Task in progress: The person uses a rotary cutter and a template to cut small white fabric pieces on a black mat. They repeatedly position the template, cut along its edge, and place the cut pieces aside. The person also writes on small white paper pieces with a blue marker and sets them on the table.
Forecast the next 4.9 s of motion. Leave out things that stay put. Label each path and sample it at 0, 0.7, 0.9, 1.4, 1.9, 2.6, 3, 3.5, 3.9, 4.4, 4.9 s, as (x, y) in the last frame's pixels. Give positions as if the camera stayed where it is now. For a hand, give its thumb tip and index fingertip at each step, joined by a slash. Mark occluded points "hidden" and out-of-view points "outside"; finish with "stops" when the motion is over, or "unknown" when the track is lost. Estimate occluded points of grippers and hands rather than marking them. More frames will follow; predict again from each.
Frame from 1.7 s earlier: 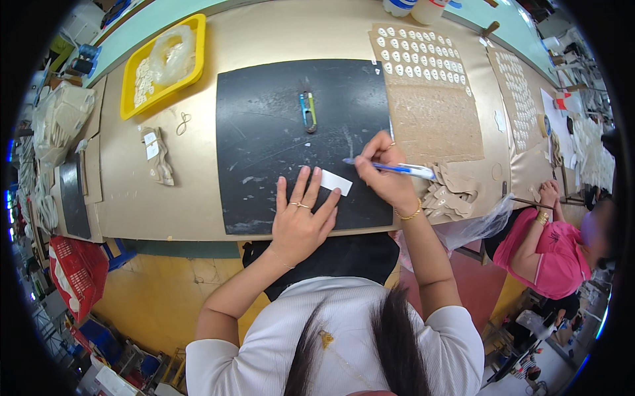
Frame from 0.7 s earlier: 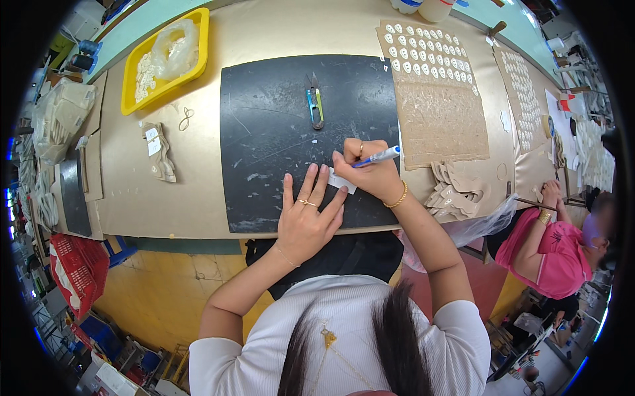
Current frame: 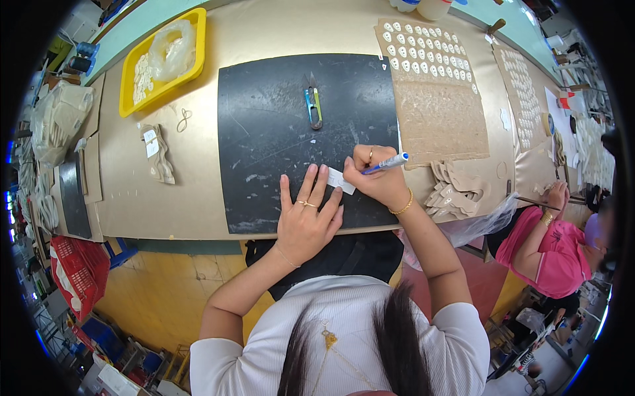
blue and white pen: (383, 164) (387, 173) (362, 185) (449, 162) (507, 138) (372, 174) (355, 163) (348, 166) (346, 167) (351, 165) (433, 150)
small white paper slip: (339, 181) (340, 186) (333, 189) (432, 121) (502, 128) (505, 122) stops
left hand: (335, 209)/(337, 190) (337, 202)/(335, 183) (330, 197)/(326, 183) (320, 187)/(316, 166) (325, 182)/(325, 163) (297, 4)/outside unknown
right hand: (343, 164)/(364, 170) (352, 156)/(350, 145) (338, 182)/(339, 164) (448, 136)/(448, 128) (511, 127)/(513, 128) (345, 143)/(336, 131) (327, 144)/(323, 138) (319, 150)/(319, 146) (318, 149)/(316, 146) (321, 147)/(320, 142) (390, 112)/(397, 90)

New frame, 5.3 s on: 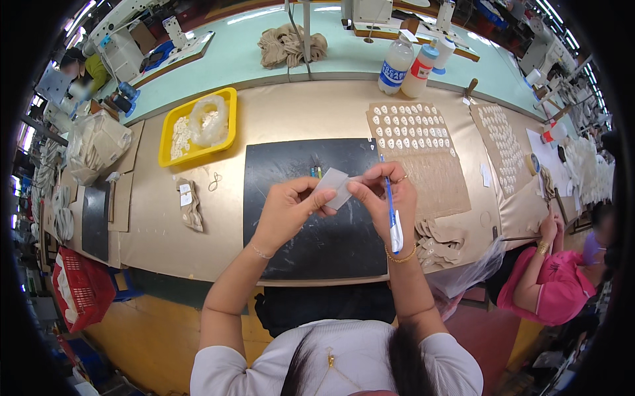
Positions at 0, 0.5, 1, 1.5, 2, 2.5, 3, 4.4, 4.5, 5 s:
blue and white pen: (391, 206) (387, 37) (413, 28) (381, 237) (374, 246) (379, 246) (386, 252) (383, 230) (374, 224) (363, 216)
small white paper slip: (330, 184) (306, 181) (334, 213) (336, 250) (337, 250) (339, 251) (340, 248) stops
small white paper slip: hidden (307, 183) (338, 215) (336, 248) (337, 248) (339, 248) (339, 246) (351, 277) stops
small white paper slip: (345, 191) (347, 16) hidden hidden hidden hidden hidden hidden hidden hidden
left hand: (330, 191)/(333, 192) (307, 184)/(306, 178) (330, 214)/(332, 208) (330, 261)/(333, 248) (334, 277)/(333, 261) (334, 277)/(335, 261) (335, 274)/(337, 259) (336, 277)/(333, 272) stops
right hand: (349, 184)/(363, 177) (363, 11)/(367, 16) (391, 1)/(378, 9) (347, 230)/(362, 234) (340, 233)/(355, 245) (344, 234)/(357, 246) (350, 239)/(365, 252) (349, 224)/(369, 235) (337, 226)/(359, 232) (328, 229)/(349, 228)

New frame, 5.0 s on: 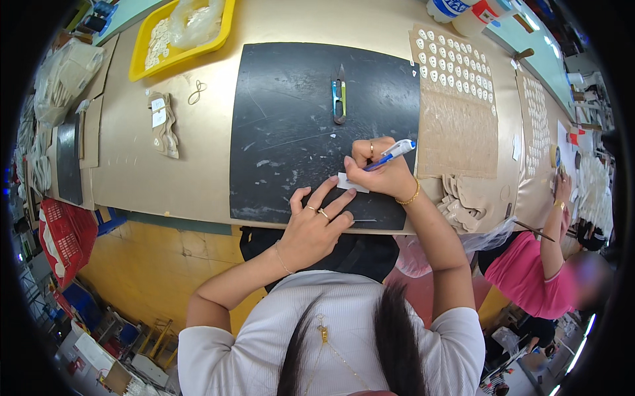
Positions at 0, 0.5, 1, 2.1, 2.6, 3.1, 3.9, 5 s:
blue and white pen: (389, 155) (374, 160) (392, 159) (421, 176) (370, 203) (361, 206) (516, 146) (389, 86)
small white paper slip: (352, 182) (352, 187) (352, 184) (351, 182) (354, 189) (339, 190) (513, 151) (517, 150)
small white paper slip: (363, 221) (359, 219) (356, 217) (356, 200) (349, 189) (333, 189) (513, 151) (517, 150)
left hand: (341, 224)/(343, 221) (343, 222)/(342, 218) (342, 219)/(341, 214) (343, 207)/(342, 199) (335, 190)/(341, 176) (335, 195)/(336, 180) (342, 195)/(345, 172) (342, 192)/(345, 170)
right hand: (342, 163)/(369, 167) (340, 167)/(362, 168) (357, 166)/(381, 167) (382, 157)/(376, 154) (350, 198)/(354, 172) (358, 197)/(350, 182) (523, 142)/(525, 141) (383, 79)/(403, 47)

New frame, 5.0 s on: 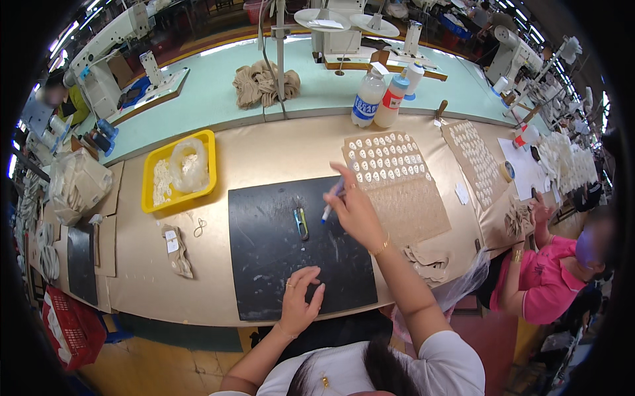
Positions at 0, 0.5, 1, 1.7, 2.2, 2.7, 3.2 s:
blue and white pen: (332, 200) (326, 137) (325, 147) stops
left hand: (321, 287)/(318, 270) (319, 288)/(317, 270) (319, 291)/(319, 275) (254, 286)/(244, 270) (251, 283)/(244, 270) (249, 298)/(242, 283) (275, 293)/(266, 278)
right hand: (327, 196)/(335, 167) (316, 145)/(326, 127) (431, 240)/(435, 221) (356, 298)/(354, 286) (338, 305)/(333, 294) (362, 267)/(358, 255) (281, 301)/(274, 294)

